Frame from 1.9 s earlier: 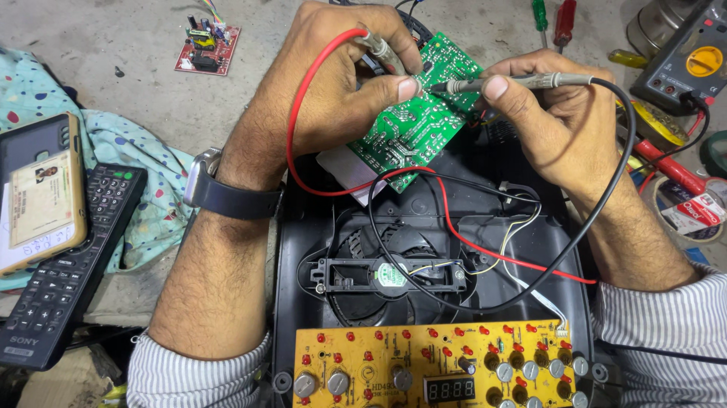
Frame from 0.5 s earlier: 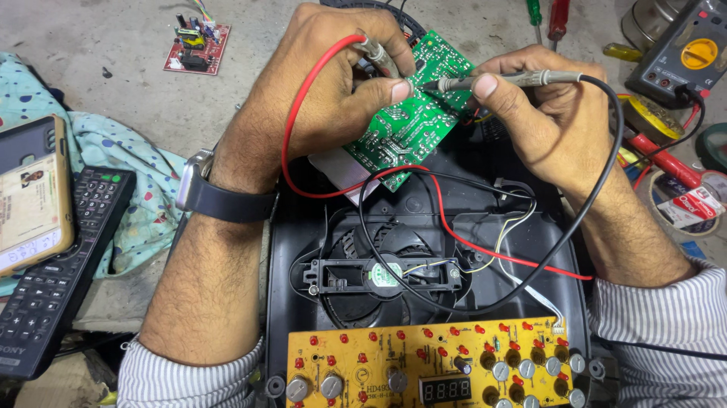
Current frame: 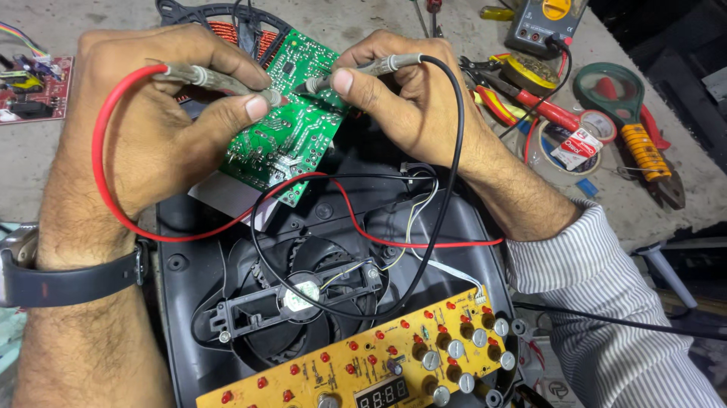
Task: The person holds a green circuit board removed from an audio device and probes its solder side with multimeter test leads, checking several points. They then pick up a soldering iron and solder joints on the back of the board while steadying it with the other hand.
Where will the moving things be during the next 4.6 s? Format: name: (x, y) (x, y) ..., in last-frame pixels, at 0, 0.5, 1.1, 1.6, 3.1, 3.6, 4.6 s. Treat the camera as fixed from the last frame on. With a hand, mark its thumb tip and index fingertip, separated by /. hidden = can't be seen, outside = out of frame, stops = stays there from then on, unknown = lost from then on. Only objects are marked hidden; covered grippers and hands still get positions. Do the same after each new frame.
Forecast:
green circuit board with heat sink: (284, 125) (285, 124) (287, 125) (289, 129) (298, 130) (276, 127) (281, 126)
red multimeter probe: (222, 83) (224, 82) (227, 86) (227, 91) (237, 76) (239, 42) (274, 55)
black multimeter probe: (361, 71) (364, 71) (367, 73) (364, 75) (362, 33) (432, 16) (410, 37)
left hand: (264, 101)/(257, 75) (262, 106)/(255, 81) (266, 112)/(259, 86) (267, 112)/(262, 83) (269, 105)/(265, 88) (239, 77)/(235, 57) (274, 95)/(254, 69)
right hand: (340, 82)/(343, 77) (339, 82)/(342, 79) (342, 83)/(343, 82) (342, 86)/(347, 84) (407, 12)/(416, 49) (434, 24)/(416, 10) (372, 58)/(370, 30)

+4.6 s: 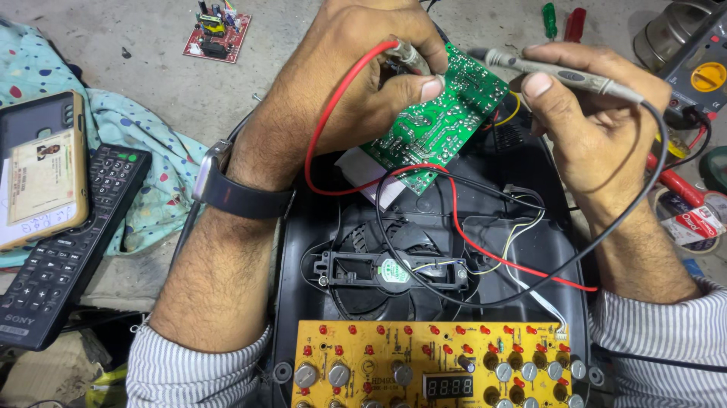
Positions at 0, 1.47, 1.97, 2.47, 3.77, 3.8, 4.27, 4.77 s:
green circuit board with heat sink: (434, 121) hidden hidden hidden (424, 116) (424, 116) (463, 107) (459, 103)
red multimeter probe: (411, 59) hidden hidden hidden (609, 208) stops
black multimeter probe: (557, 74) hidden hidden hidden (628, 249) stops

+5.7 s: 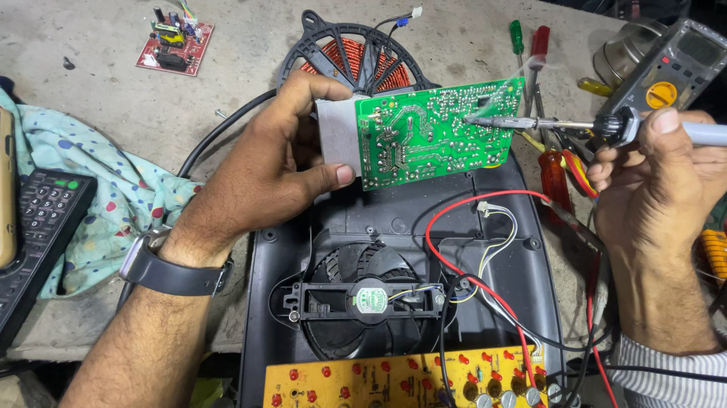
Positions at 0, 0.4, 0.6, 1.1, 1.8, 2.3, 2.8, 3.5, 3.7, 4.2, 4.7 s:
soldering iron: (619, 127) (614, 128) (607, 141) (642, 123) (608, 134) (612, 144) (595, 143) (600, 140) (611, 142) (595, 145) (592, 146)
left hand: (354, 176)/(352, 104) (358, 178)/(355, 109) (358, 178)/(354, 109) (359, 179)/(354, 111) (360, 181)/(355, 111) (366, 189)/(349, 116) (368, 194)/(349, 116) stops
right hand: (661, 128)/(650, 152) (651, 137)/(652, 148) (647, 152)/(651, 149) (683, 141)/(663, 153) (647, 143)/(650, 152) (651, 153)/(653, 160) (627, 151)/(623, 165) (637, 150)/(641, 162) (661, 152)/(659, 165) (639, 154)/(639, 164) (627, 158)/(622, 170)

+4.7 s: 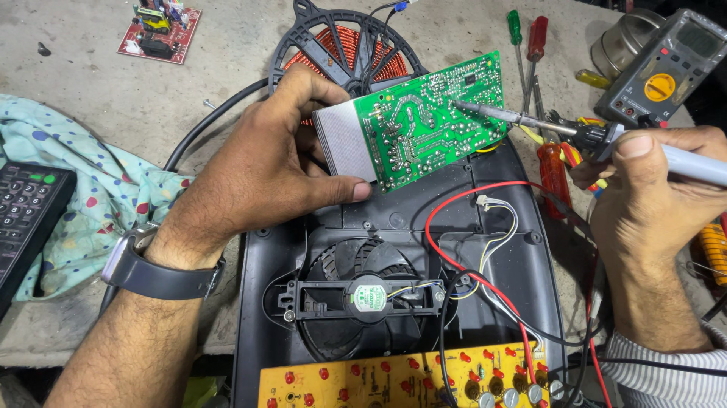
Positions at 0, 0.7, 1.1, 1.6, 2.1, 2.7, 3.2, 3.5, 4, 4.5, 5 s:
soldering iron: (594, 138) (570, 178) (572, 174) (571, 173) (574, 173) (603, 166) (599, 172) (597, 172) (602, 139) (603, 140) (607, 143)
right hand: (631, 150)/(624, 162) (587, 196)/(629, 184) (592, 196)/(625, 187) (592, 195)/(625, 185) (596, 192)/(626, 188) (631, 189)/(639, 178) (634, 183)/(634, 184) (631, 176)/(650, 182) (648, 133)/(647, 161) stops

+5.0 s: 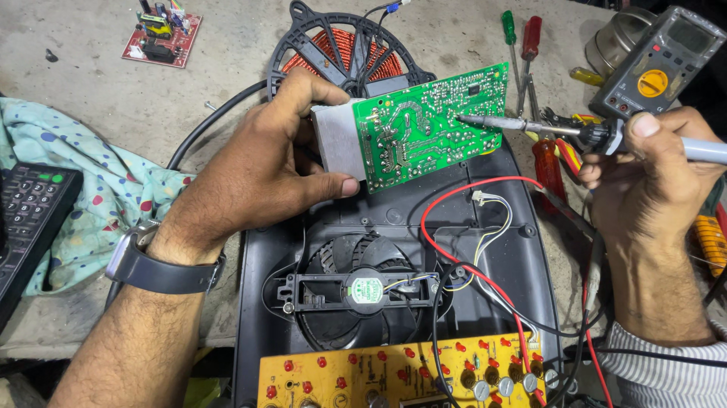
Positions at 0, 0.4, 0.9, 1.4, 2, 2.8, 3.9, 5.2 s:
soldering iron: (600, 137) (596, 140) (598, 139) (603, 144) (596, 142) (589, 172) (617, 166) (603, 156)
left hand: (355, 187)/(346, 110) (355, 189)/(346, 111) (355, 186)/(343, 110) (353, 187)/(343, 110) (360, 190)/(342, 111) (365, 201)/(356, 118) (358, 199)/(352, 121) (350, 194)/(346, 118)
right hand: (643, 129)/(642, 156) (639, 134)/(636, 163) (645, 134)/(644, 162) (650, 136)/(646, 162) (641, 138)/(640, 162) (612, 182)/(632, 186) (679, 174)/(662, 179) (649, 161)/(649, 163)

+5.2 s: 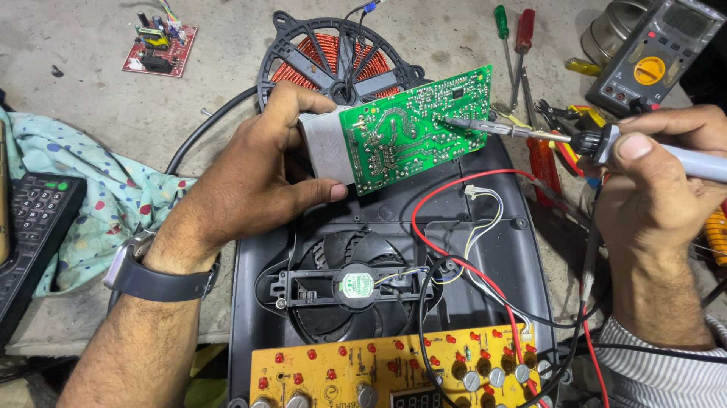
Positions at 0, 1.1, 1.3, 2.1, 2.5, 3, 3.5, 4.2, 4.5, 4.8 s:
green circuit board with heat sink: (407, 131) (401, 122) (403, 125) (391, 125) stops
soldering iron: (593, 144) (634, 120) outside outside (716, 124) (717, 101) (588, 111) (571, 118) (569, 119) (571, 126)
left hand: (341, 190)/(333, 116) (343, 191)/(335, 95) (341, 208)/(336, 104) (324, 205)/(319, 114) (335, 197)/(337, 98) (331, 195)/(330, 95) (333, 193)/(335, 96) (330, 198)/(339, 95) stops
right hand: (639, 147)/(640, 149) (679, 128)/(678, 124) outside outside outside/(720, 116) (714, 125)/(712, 121) (612, 125)/(631, 110) (588, 138)/(616, 129) (584, 139)/(609, 130) (585, 152)/(617, 143)

